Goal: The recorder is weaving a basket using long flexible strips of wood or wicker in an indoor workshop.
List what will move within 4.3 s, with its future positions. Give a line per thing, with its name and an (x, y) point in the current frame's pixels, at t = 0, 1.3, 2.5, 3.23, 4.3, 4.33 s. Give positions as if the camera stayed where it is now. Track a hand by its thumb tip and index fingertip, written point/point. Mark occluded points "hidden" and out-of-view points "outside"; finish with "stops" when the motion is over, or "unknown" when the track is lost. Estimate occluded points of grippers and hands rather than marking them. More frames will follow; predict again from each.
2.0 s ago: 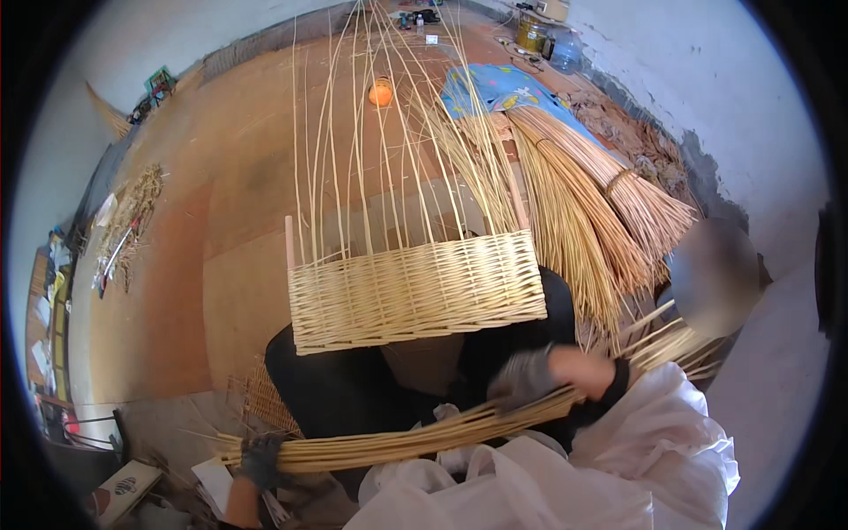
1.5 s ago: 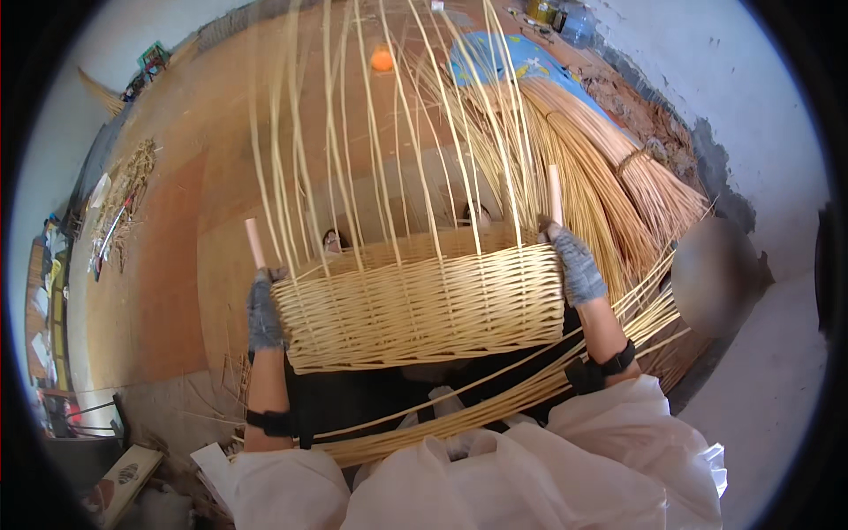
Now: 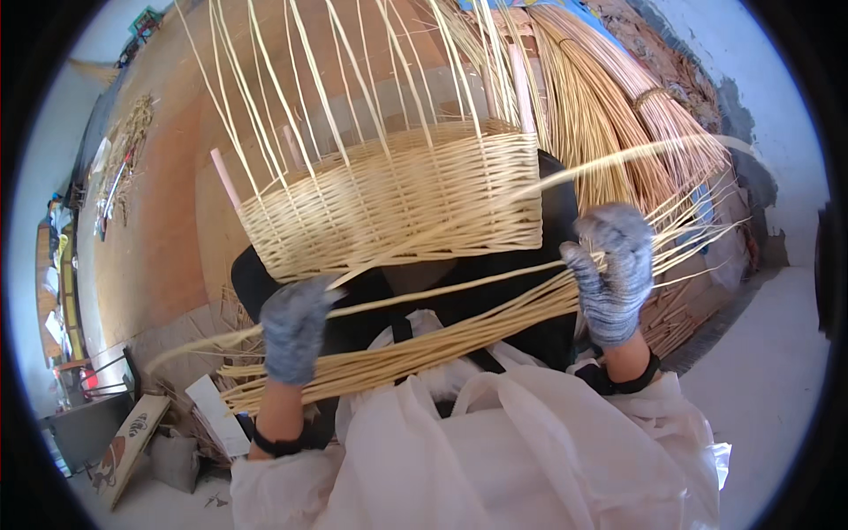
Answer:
partly woven wicker basket: (395, 201) (412, 190) (407, 189) (420, 181) (400, 185) (394, 187)
long wicker strip: (437, 233) (623, 183) (552, 50) (590, 156) (594, 260) (600, 259)
left hand: (347, 300)/(348, 286) (456, 196)/(432, 167) (509, 148)/(488, 159) (534, 167)/(517, 157) (539, 165)/(527, 153) (537, 164)/(524, 152)
right hand: (562, 261)/(572, 242) (650, 181)/(637, 184) (540, 26)/(538, 35) (602, 137)/(593, 137) (553, 189)/(546, 170) (553, 187)/(544, 166)

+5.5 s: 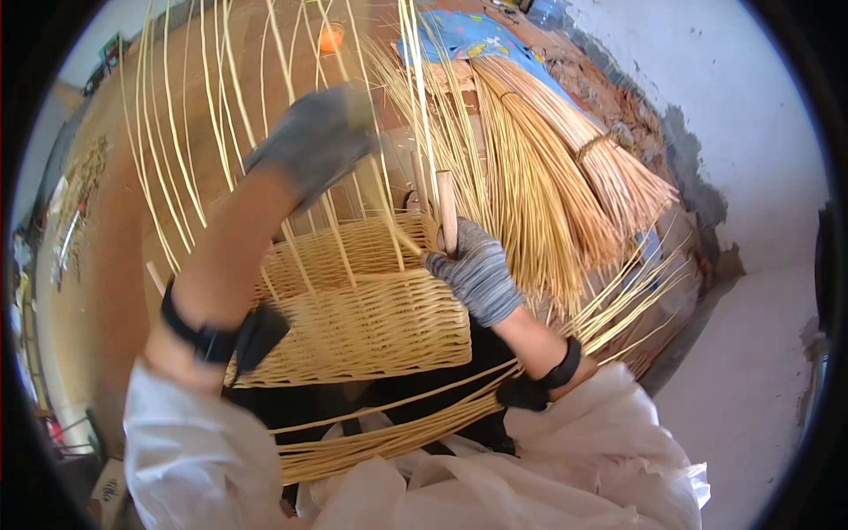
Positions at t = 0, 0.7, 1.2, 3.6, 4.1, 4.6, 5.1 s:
partly woven wicker basket: (347, 305) (333, 341) (300, 335) (324, 337) (320, 323) stops
long wicker strip: hidden (485, 304) (481, 308) (555, 279) (524, 280) stops
long wicker strip: hidden hidden hidden hidden (419, 394) (477, 315) (456, 253)
left hand: (370, 152)/(363, 141) (343, 423)/(342, 407) (323, 323)/(304, 297) (401, 278)/(359, 270) (334, 445)/(338, 423) (323, 349)/(312, 320) (301, 317)/(275, 289)
right hand: (428, 257)/(440, 243) (464, 406)/(444, 380) (546, 261)/(535, 261) (519, 217)/(507, 224) (439, 444)/(425, 430) (475, 320)/(468, 315) (502, 226)/(491, 229)

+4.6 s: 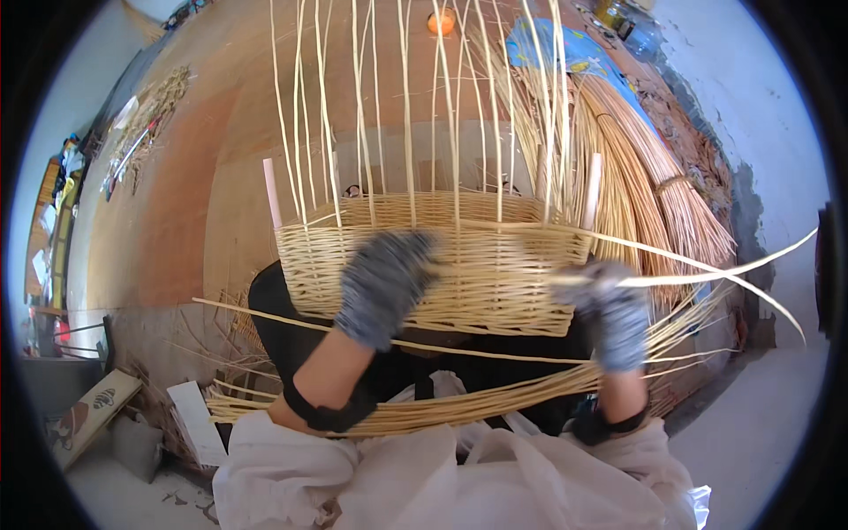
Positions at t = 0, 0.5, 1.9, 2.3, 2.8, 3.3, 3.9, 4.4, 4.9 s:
partly woven wicker basket: (435, 265) (426, 268) (435, 273) (450, 267) (447, 260) (438, 266) (444, 265) (456, 264) (462, 264)
long wicker strip: (596, 281) (582, 230) (643, 218) (650, 226) (638, 190) (648, 239) (699, 293) (441, 181) (465, 224)
left hand: (438, 287)/(436, 257) (416, 256)/(397, 223) (504, 230)/(468, 235) (544, 218)/(507, 166) (560, 234)/(544, 229) (585, 220)/(568, 214) (685, 302)/(681, 296) (461, 180)/(460, 173) (479, 180)/(467, 152)
right hand: (597, 282)/(590, 279) (619, 219)/(608, 221) (630, 224)/(639, 192) (625, 222)/(624, 213) (650, 163)/(649, 171) (653, 238)/(651, 237) (579, 200)/(581, 193) (561, 247)/(577, 226) (573, 222)/(580, 224)

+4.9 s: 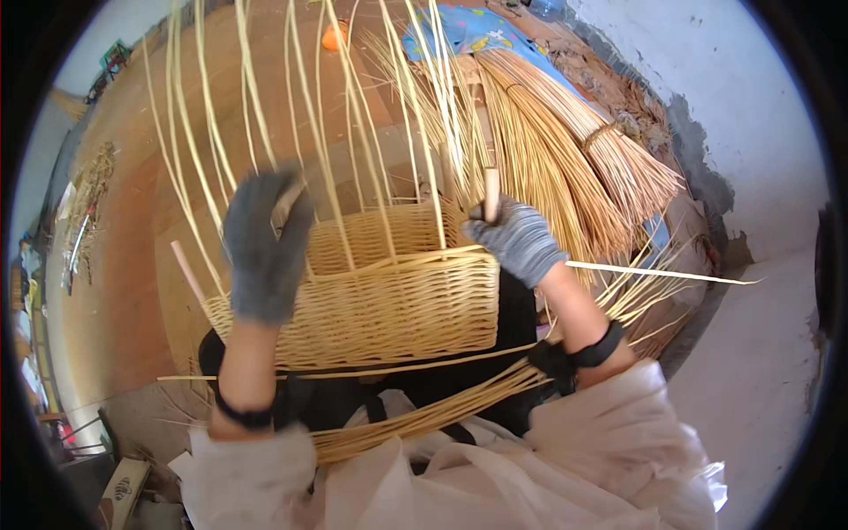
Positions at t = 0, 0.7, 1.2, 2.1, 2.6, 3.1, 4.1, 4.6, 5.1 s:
partly woven wicker basket: (360, 298) (343, 302) (343, 302) (336, 309) (335, 311) (334, 316) (344, 306) (338, 308) (338, 308)
long wicker strip: (411, 367) (398, 404) (469, 319) (449, 220) (385, 130) (470, 202) (582, 182) (556, 201) (556, 201)
left hand: (331, 222)/(311, 197) (308, 421)/(311, 400) (315, 384)/(311, 360) (347, 272)/(328, 275) (325, 250)/(324, 279) (358, 252)/(320, 269) (437, 224)/(394, 245) (353, 437)/(350, 430) (270, 407)/(263, 388)
right hand: (459, 220)/(471, 217) (451, 391)/(444, 373) (521, 293)/(520, 282) (454, 200)/(450, 205) (392, 107)/(401, 80) (454, 193)/(447, 215) (575, 178)/(593, 152) (472, 403)/(459, 396) (631, 236)/(609, 236)

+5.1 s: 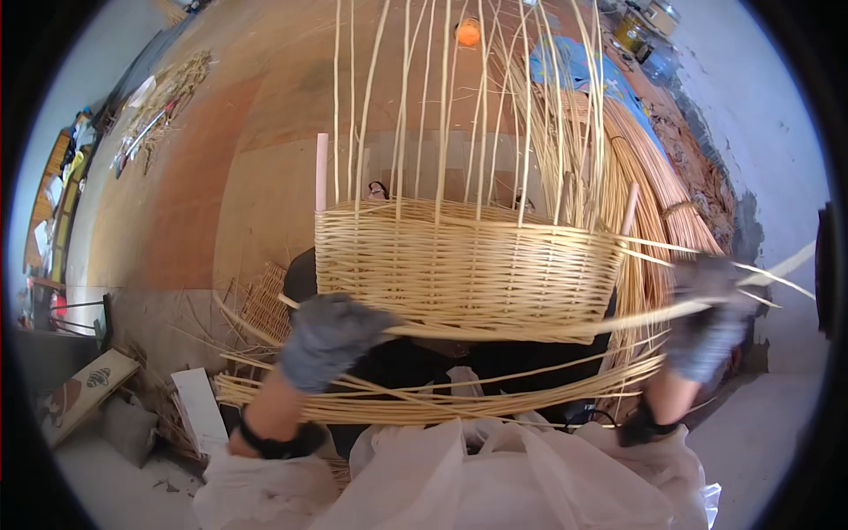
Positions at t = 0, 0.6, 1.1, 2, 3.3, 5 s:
long wicker strip: (563, 330) (546, 230) (587, 217) (628, 228) (623, 164) (496, 174)
left hand: (385, 335)/(396, 312) (404, 247)/(373, 218) (468, 234)/(444, 232) (519, 200)/(481, 160) (590, 227)/(571, 223) (529, 181)/(525, 174)
right hand: (714, 287)/(701, 284) (584, 218)/(575, 226) (573, 208)/(565, 214) (606, 217)/(600, 217) (619, 146)/(610, 138) (600, 253)/(609, 238)

